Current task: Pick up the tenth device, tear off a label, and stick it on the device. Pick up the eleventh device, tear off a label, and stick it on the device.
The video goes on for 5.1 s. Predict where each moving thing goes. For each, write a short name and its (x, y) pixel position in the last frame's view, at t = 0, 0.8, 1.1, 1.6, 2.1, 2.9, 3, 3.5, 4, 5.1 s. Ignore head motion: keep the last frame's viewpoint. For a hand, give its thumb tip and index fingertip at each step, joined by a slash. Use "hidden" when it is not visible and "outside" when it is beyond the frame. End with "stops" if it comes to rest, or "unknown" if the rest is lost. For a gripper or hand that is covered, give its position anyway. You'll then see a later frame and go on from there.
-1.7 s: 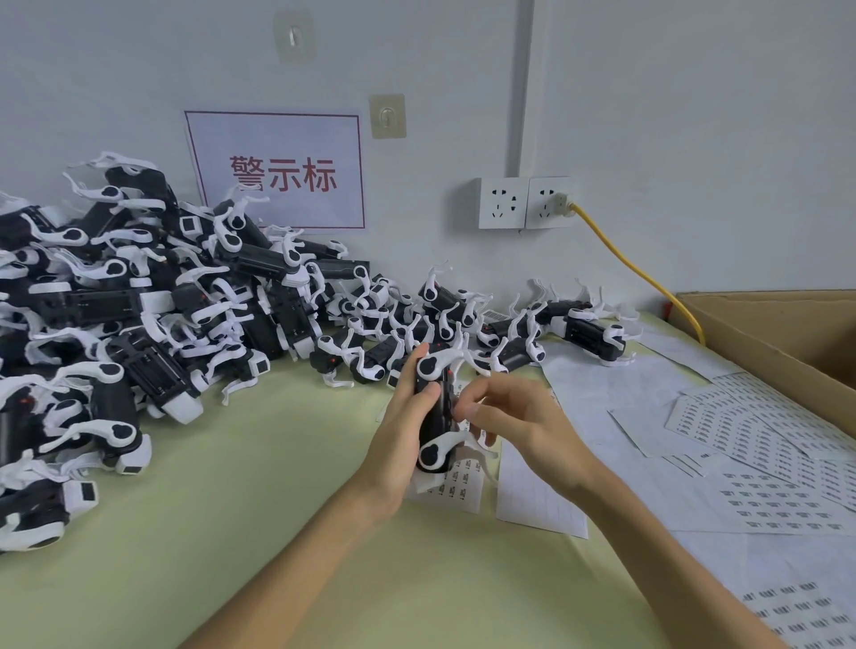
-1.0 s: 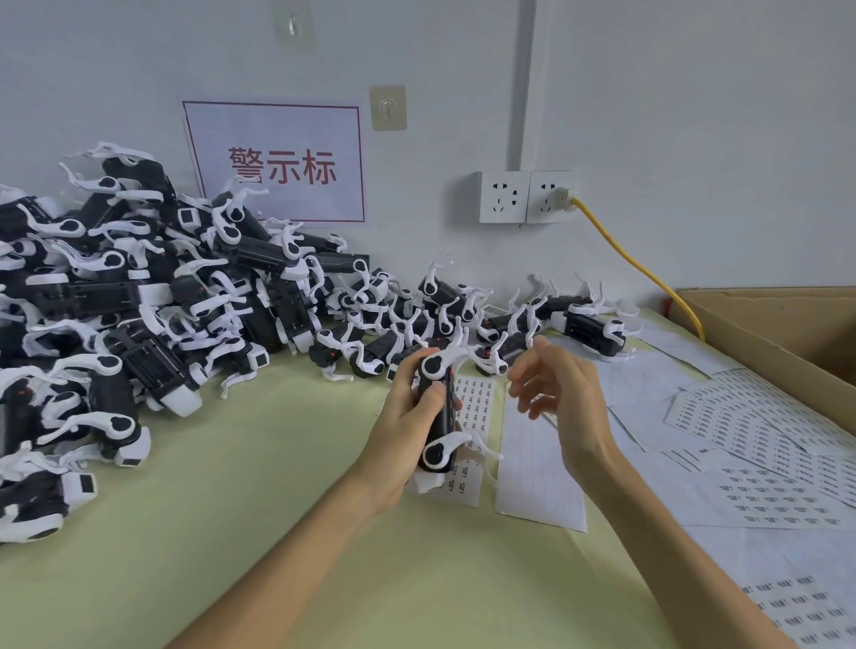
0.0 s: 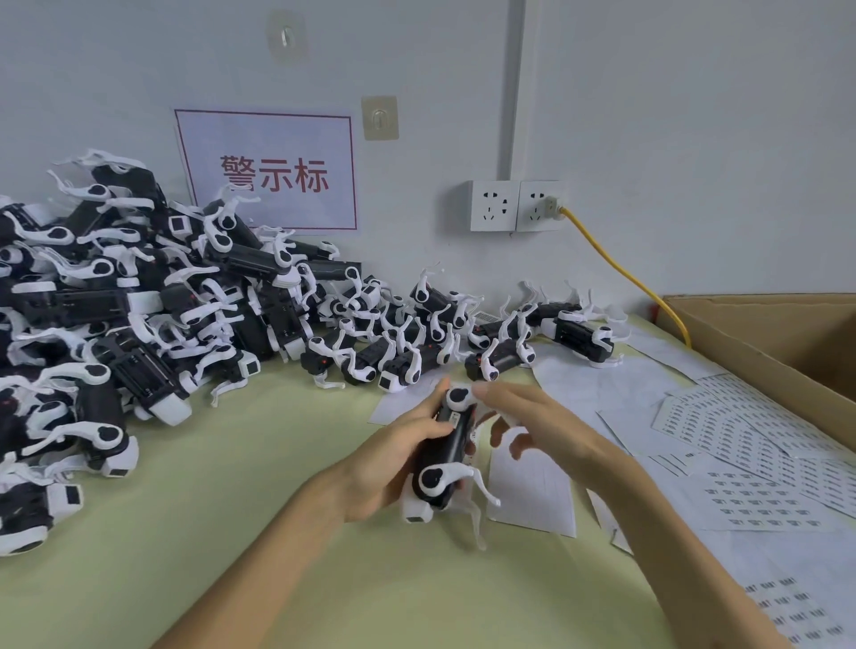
black and white robot dog toy: (250, 260) (250, 260) (250, 260) (250, 260) (255, 266) (390, 350) (403, 370) (431, 407) (441, 418) (429, 400)
left hand: (451, 425)/(461, 376) (420, 378)/(456, 398) (414, 393)/(419, 389) (371, 392)/(329, 355) (248, 289)/(258, 235) (386, 315)/(424, 337) (392, 348)/(437, 360) (432, 392)/(451, 398) (445, 399)/(465, 409) (437, 391)/(453, 395)
right hand: (475, 384)/(460, 406) (672, 337)/(634, 320) (510, 393)/(502, 375) (472, 437)/(468, 408) (473, 430)/(464, 417) (475, 416)/(462, 418) (482, 403)/(467, 411) (455, 402)/(444, 383) (455, 410)/(453, 401) (444, 423)/(459, 412)

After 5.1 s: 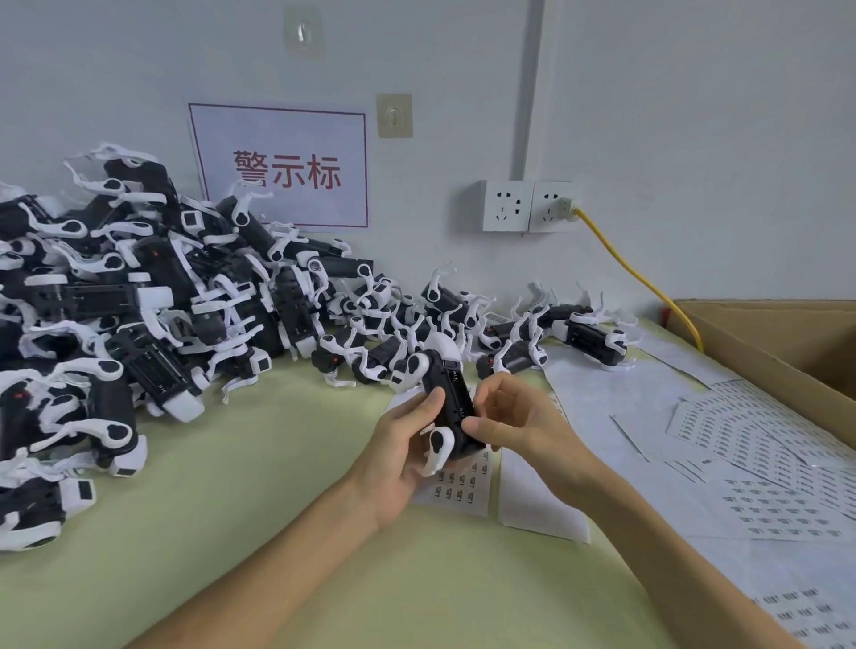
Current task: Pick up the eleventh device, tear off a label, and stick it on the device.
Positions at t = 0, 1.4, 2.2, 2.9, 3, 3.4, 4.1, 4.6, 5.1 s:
black and white robot dog toy: (449, 401) (441, 405) (436, 405) (442, 419) (443, 420) (444, 419) (441, 416) (413, 388) (407, 378)
white sheet of printed labels: (460, 472) (469, 461) (471, 458) (486, 464) (488, 462) (487, 463) (484, 455) stops
small white label: hidden hidden hidden hidden hidden hidden (484, 404) (469, 409) (465, 411)
left hand: (455, 392)/(469, 397) (442, 379)/(462, 394) (433, 374)/(462, 387) (438, 388)/(462, 414) (441, 387)/(466, 413) (441, 385)/(468, 408) (443, 388)/(462, 408) (402, 356)/(451, 376) (391, 349)/(438, 365)
right hand: (462, 425)/(476, 413) (469, 452)/(461, 436) (470, 428)/(470, 440) (465, 435)/(465, 443) (466, 432)/(467, 443) (466, 425)/(469, 438) (485, 402)/(485, 412) (467, 407)/(468, 412) (464, 408)/(465, 417)

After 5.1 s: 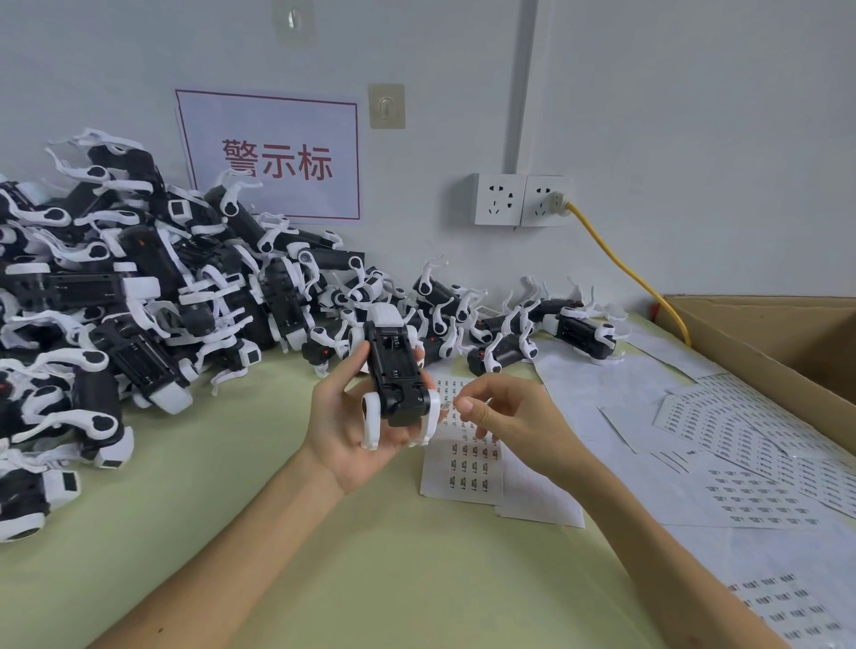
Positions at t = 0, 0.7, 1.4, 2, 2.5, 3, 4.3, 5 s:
black and white robot dog toy: (396, 369) (417, 381) (437, 349) (454, 396) (431, 393) (454, 406) (451, 415) (441, 426)
small white label: (455, 403) hidden hidden hidden hidden (470, 384) hidden hidden
left hand: (381, 341)/(428, 356) (402, 355)/(438, 364) (442, 393)/(455, 374) (438, 369)/(473, 389) (425, 360)/(460, 372) (458, 388)/(464, 385) (459, 404)/(457, 393) (453, 392)/(473, 404)
right hand: (454, 399)/(455, 408) (454, 416)/(459, 425) (468, 382)/(498, 320) (493, 378)/(483, 338) (511, 352)/(511, 360) (472, 380)/(472, 395) (467, 393)/(482, 405) (455, 405)/(465, 417)

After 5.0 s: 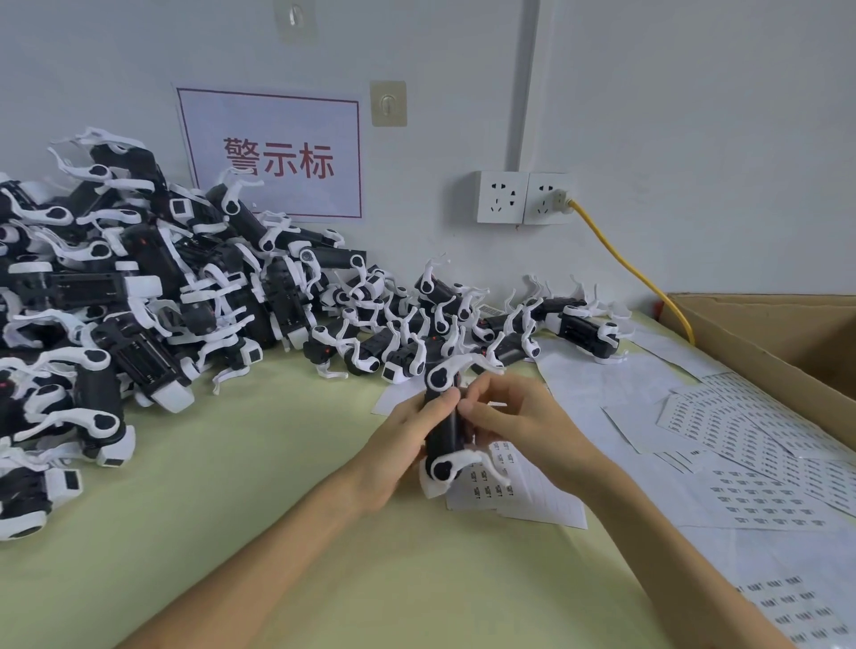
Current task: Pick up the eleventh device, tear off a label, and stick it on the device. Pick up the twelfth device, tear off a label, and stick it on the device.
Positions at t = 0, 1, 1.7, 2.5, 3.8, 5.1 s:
black and white robot dog toy: (417, 355) (417, 355) (417, 355) (417, 355) (417, 355) (426, 393)
left hand: (455, 391)/(475, 403) (437, 388)/(474, 405) (448, 401)/(465, 407) (441, 391)/(460, 407) (399, 379)/(386, 352) (399, 390)/(403, 374)
right hand: (456, 404)/(466, 416) (454, 404)/(469, 423) (452, 408)/(467, 428) (499, 355)/(479, 385) (581, 352)/(561, 344) (449, 428)/(449, 366)

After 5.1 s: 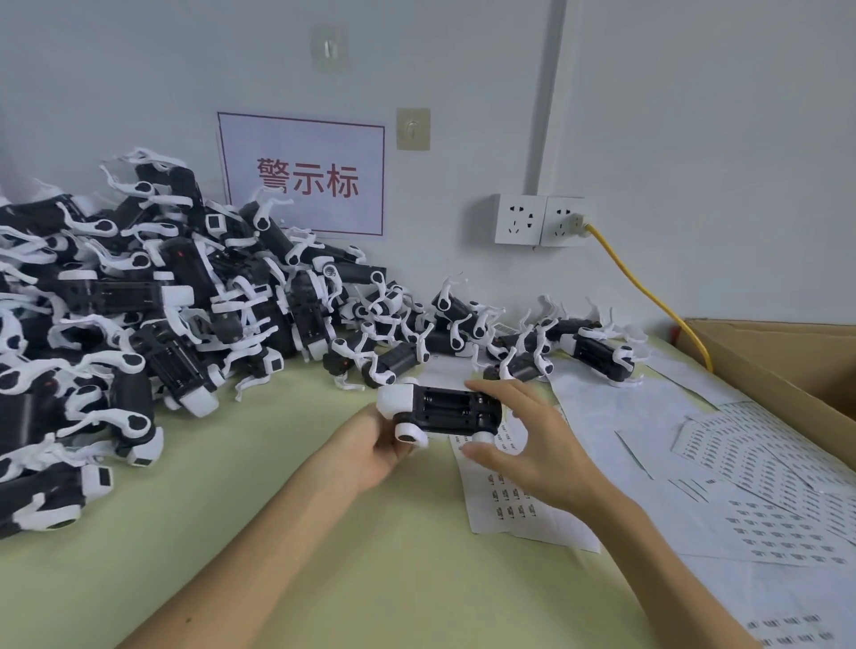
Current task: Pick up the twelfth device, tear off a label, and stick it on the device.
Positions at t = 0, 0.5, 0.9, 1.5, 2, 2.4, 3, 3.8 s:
black and white robot dog toy: (443, 409) (486, 372) (488, 369) (481, 408) (503, 432) (485, 420) (468, 405) (423, 384)
left hand: (415, 405)/(419, 390) (455, 380)/(442, 362) (470, 382)/(496, 397) (487, 414)/(500, 387) (501, 442)/(512, 448) (480, 402)/(504, 404) (468, 392)/(489, 402) (413, 356)/(448, 386)
right hand: (463, 445)/(465, 384) (531, 374)/(515, 376) (490, 406)/(507, 386) (491, 403)/(488, 395) (510, 395)/(514, 414) (498, 394)/(496, 413) (485, 411)/(470, 395) (488, 429)/(488, 400)

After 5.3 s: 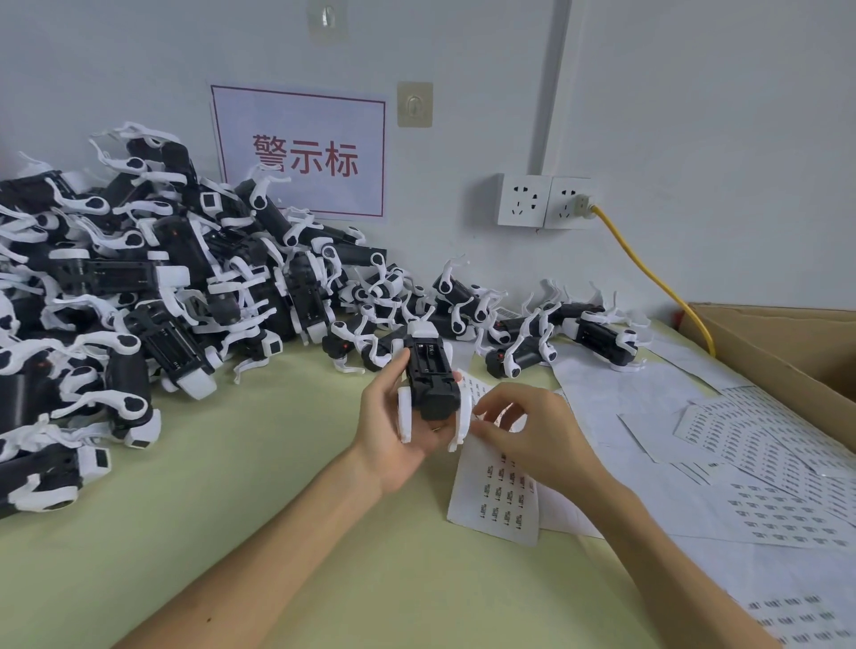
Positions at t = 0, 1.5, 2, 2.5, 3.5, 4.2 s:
black and white robot dog toy: (431, 375) (462, 399) (453, 391) (460, 393) (429, 373) (420, 364)
white sheet of printed labels: (494, 462) (479, 491) (475, 497) (473, 501) (482, 482) (487, 467)
left hand: (422, 349)/(460, 374) (449, 362)/(490, 382) (438, 355)/(483, 379) (439, 353)/(491, 378) (421, 339)/(465, 373) (413, 332)/(453, 354)
right hand: (471, 424)/(477, 423) (475, 406)/(473, 428) (468, 416)/(464, 427) (472, 425)/(460, 427) (467, 407)/(466, 426) (491, 390)/(487, 397)

